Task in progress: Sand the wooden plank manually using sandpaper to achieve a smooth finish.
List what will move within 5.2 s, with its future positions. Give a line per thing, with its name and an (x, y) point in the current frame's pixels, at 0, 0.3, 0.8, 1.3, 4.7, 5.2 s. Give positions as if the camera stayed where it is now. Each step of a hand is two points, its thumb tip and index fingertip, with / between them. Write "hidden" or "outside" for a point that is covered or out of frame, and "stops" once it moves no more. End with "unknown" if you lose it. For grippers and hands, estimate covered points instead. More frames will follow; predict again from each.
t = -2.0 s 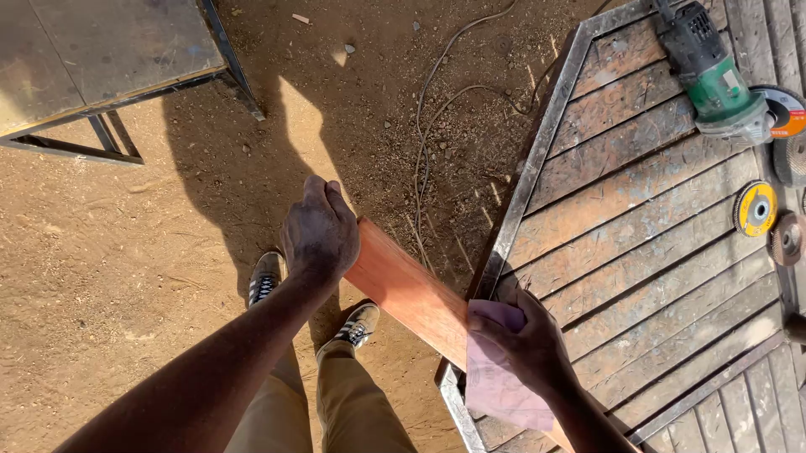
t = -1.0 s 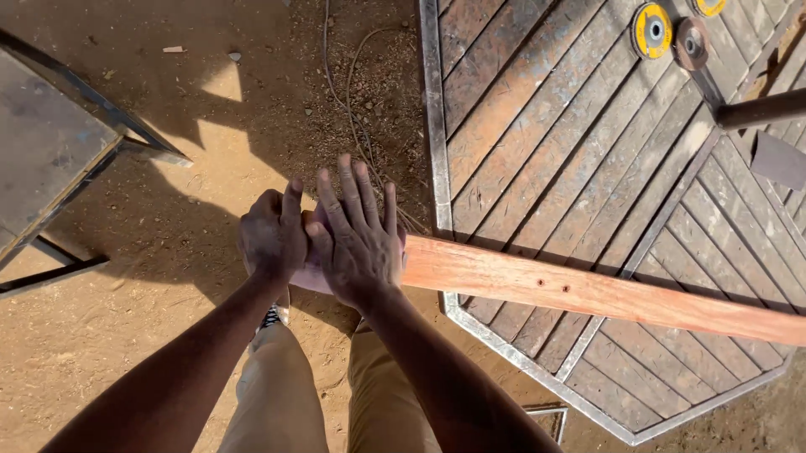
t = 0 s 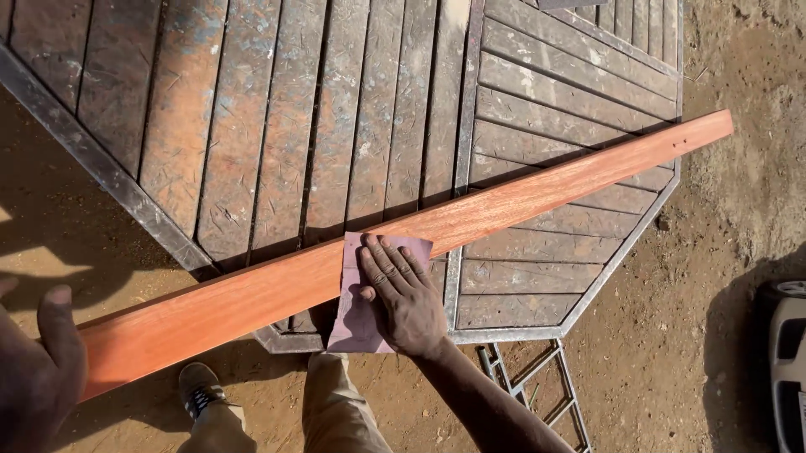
long orange wooden plank: (448, 222) (469, 213) (575, 165) (558, 188) hidden hidden
pink-backed sandpaper sheet: (375, 292) (467, 239) (522, 195) (486, 229) (598, 171) (611, 161)
right hand: (366, 289)/(364, 248) (479, 217)/(504, 198) (554, 181)/(583, 190) (518, 222)/(509, 239) (626, 159)/(617, 165) (641, 150)/(635, 159)

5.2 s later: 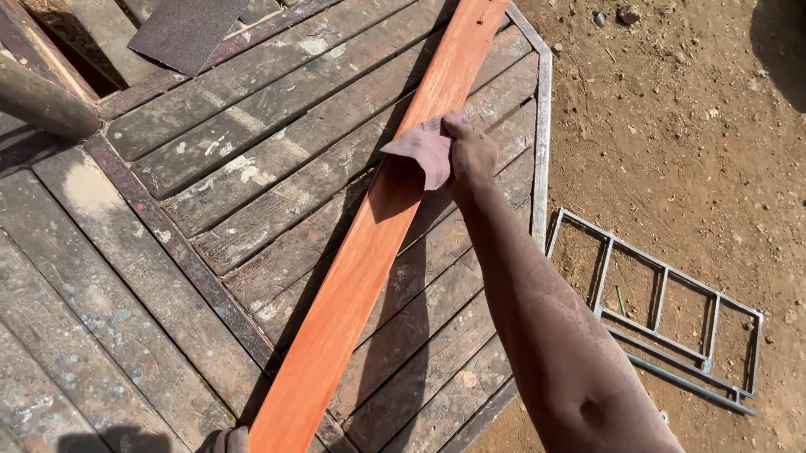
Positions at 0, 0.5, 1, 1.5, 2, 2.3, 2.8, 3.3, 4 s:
long orange wooden plank: hidden (346, 297) (355, 240) (319, 311) (294, 389) (272, 440) (288, 409) stops
pink-backed sandpaper sheet: (423, 151) (392, 237) (335, 344) outside outside outside outside outside outside
right hand: (442, 111)/(448, 121) (413, 193)/(405, 192) (361, 294)/(350, 305) outside outside outside outside outside outside

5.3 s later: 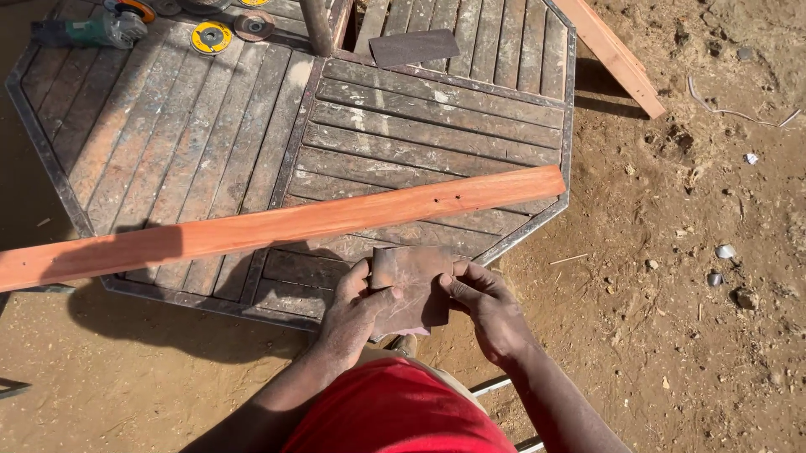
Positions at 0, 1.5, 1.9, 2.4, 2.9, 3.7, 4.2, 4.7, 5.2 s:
long orange wooden plank: (264, 229) (264, 229) (274, 245) (335, 263) (348, 262) (348, 268) (325, 270) (321, 269) (303, 260)
pink-backed sandpaper sheet: (411, 288) (332, 248) (407, 178) (409, 177) (407, 184) (363, 203) (359, 212) (338, 211) (319, 208)
left hand: (403, 284)/(386, 266) (315, 234)/(314, 236) (293, 179)/(283, 178) (262, 194)/(258, 205) (259, 200)/(260, 207) (259, 202)/(257, 206) (193, 203)/(161, 222) (172, 211)/(153, 230) (167, 214)/(139, 225)
right hand: (427, 279)/(426, 278) (340, 242)/(345, 241) (392, 164)/(402, 172) (398, 180)/(407, 176) (395, 187)/(404, 187) (349, 206)/(359, 203) (345, 212)/(358, 211) (323, 213)/(337, 210) (307, 211)/(316, 205)

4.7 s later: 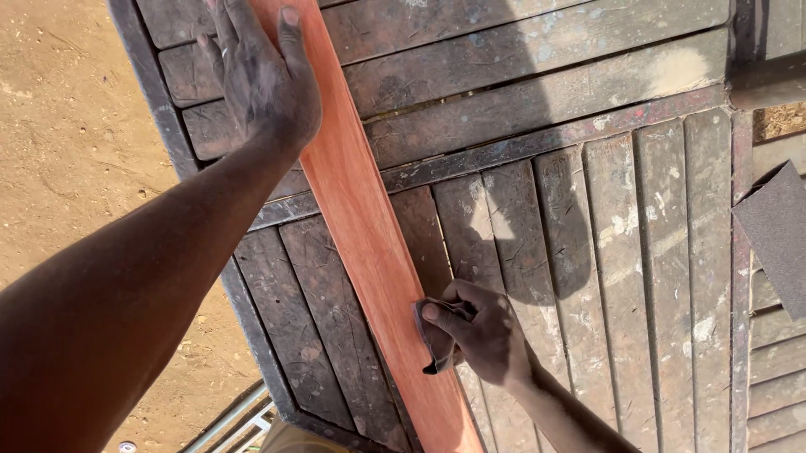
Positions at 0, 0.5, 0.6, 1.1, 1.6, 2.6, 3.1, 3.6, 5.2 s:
long orange wooden plank: (358, 214) (346, 179) (343, 166) (343, 175) (343, 165) (353, 213) (375, 272) (402, 344) (436, 394)
pink-backed sandpaper sheet: (440, 335) (430, 309) (402, 239) (366, 130) (351, 92) (405, 265) outside outside (485, 439)
left hand: (284, 13)/outside (271, 12)/outside (264, 17)/outside stops
right hand: (425, 310)/(441, 324) (414, 285)/(433, 296) (388, 215)/(404, 224) (347, 101)/(371, 113) (329, 57)/(355, 73) (392, 242)/(418, 252) (472, 432)/(496, 452) outside (475, 452)/(477, 428)

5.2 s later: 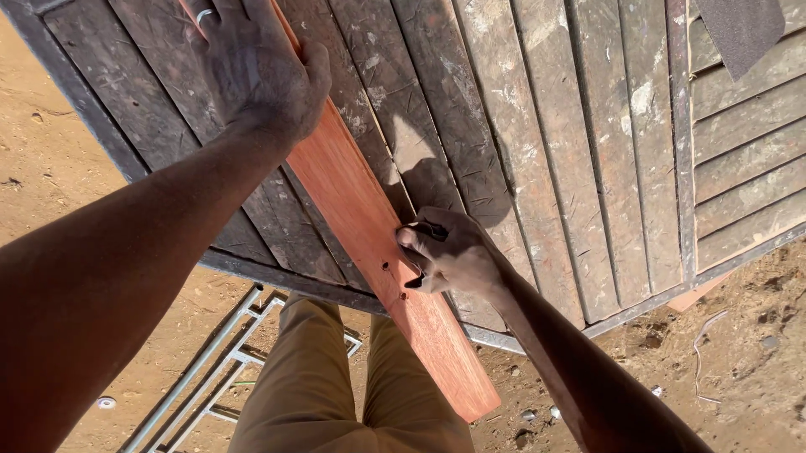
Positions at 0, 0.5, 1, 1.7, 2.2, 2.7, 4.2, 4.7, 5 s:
long orange wooden plank: (346, 195) (360, 211) (347, 205) (345, 222) (336, 219) (376, 227) (429, 315) (428, 334) (439, 339)
pink-backed sandpaper sheet: (419, 255) (445, 293) (479, 343) (509, 424) (493, 419) (504, 439) outside (476, 446) (472, 435)
left hand: (306, 51)/outside (307, 35)/(270, 4) (226, 41)/(238, 55) (230, 67)/(228, 87) (259, 42)/(244, 53) (328, 73)/(353, 46) (427, 400)/(472, 369) (425, 395)/(474, 371) (426, 399)/(478, 374)
right hand: (415, 279)/(404, 236) (438, 312)/(440, 273) (463, 324)/(478, 335) (497, 391)/(514, 408) (492, 412)/(504, 419) (516, 438)/(515, 436) outside (477, 452)/(466, 443) (479, 431)/(470, 427)

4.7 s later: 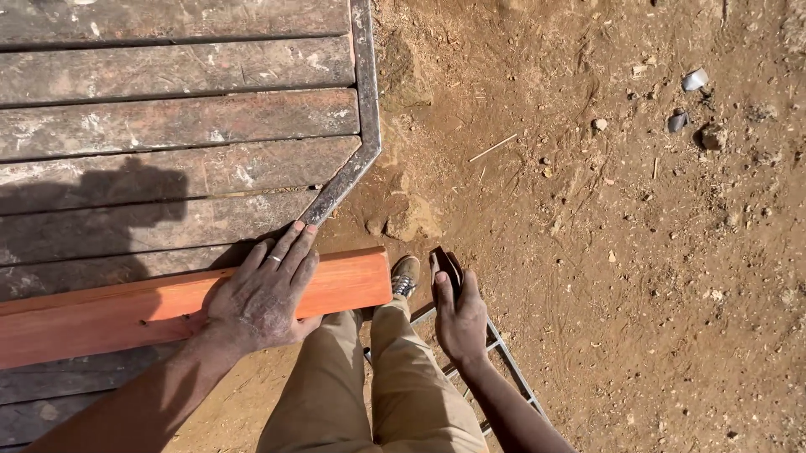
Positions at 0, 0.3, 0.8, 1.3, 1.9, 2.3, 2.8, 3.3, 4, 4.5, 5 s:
long orange wooden plank: (176, 308) (182, 300) (176, 307) (170, 312) (166, 319) (172, 304) (168, 312) (154, 321) (158, 311) (183, 302) (125, 242)
pink-backed sandpaper sheet: (446, 271) (403, 278) (424, 274) (389, 280) (386, 276) (384, 246) (388, 298) (390, 298) (424, 277) (430, 313) (389, 233)
left hand: (317, 313)/(312, 253) (319, 314)/(311, 252) (321, 314)/(310, 254) (314, 318)/(306, 260) (315, 316)/(306, 266) (313, 316)/(307, 265) (312, 316)/(306, 265) (311, 315)/(301, 269) (309, 314)/(301, 262) (300, 300)/(310, 227) (296, 241)/(300, 186)
right hand: (438, 277)/(449, 276) (396, 270)/(399, 275) (423, 279)/(437, 275) (366, 286)/(383, 287) (365, 276)/(379, 266) (365, 261)/(383, 252) (353, 292)/(376, 280) (358, 284)/(403, 287) (400, 264)/(427, 285) (416, 295)/(406, 320) (376, 230)/(378, 224)

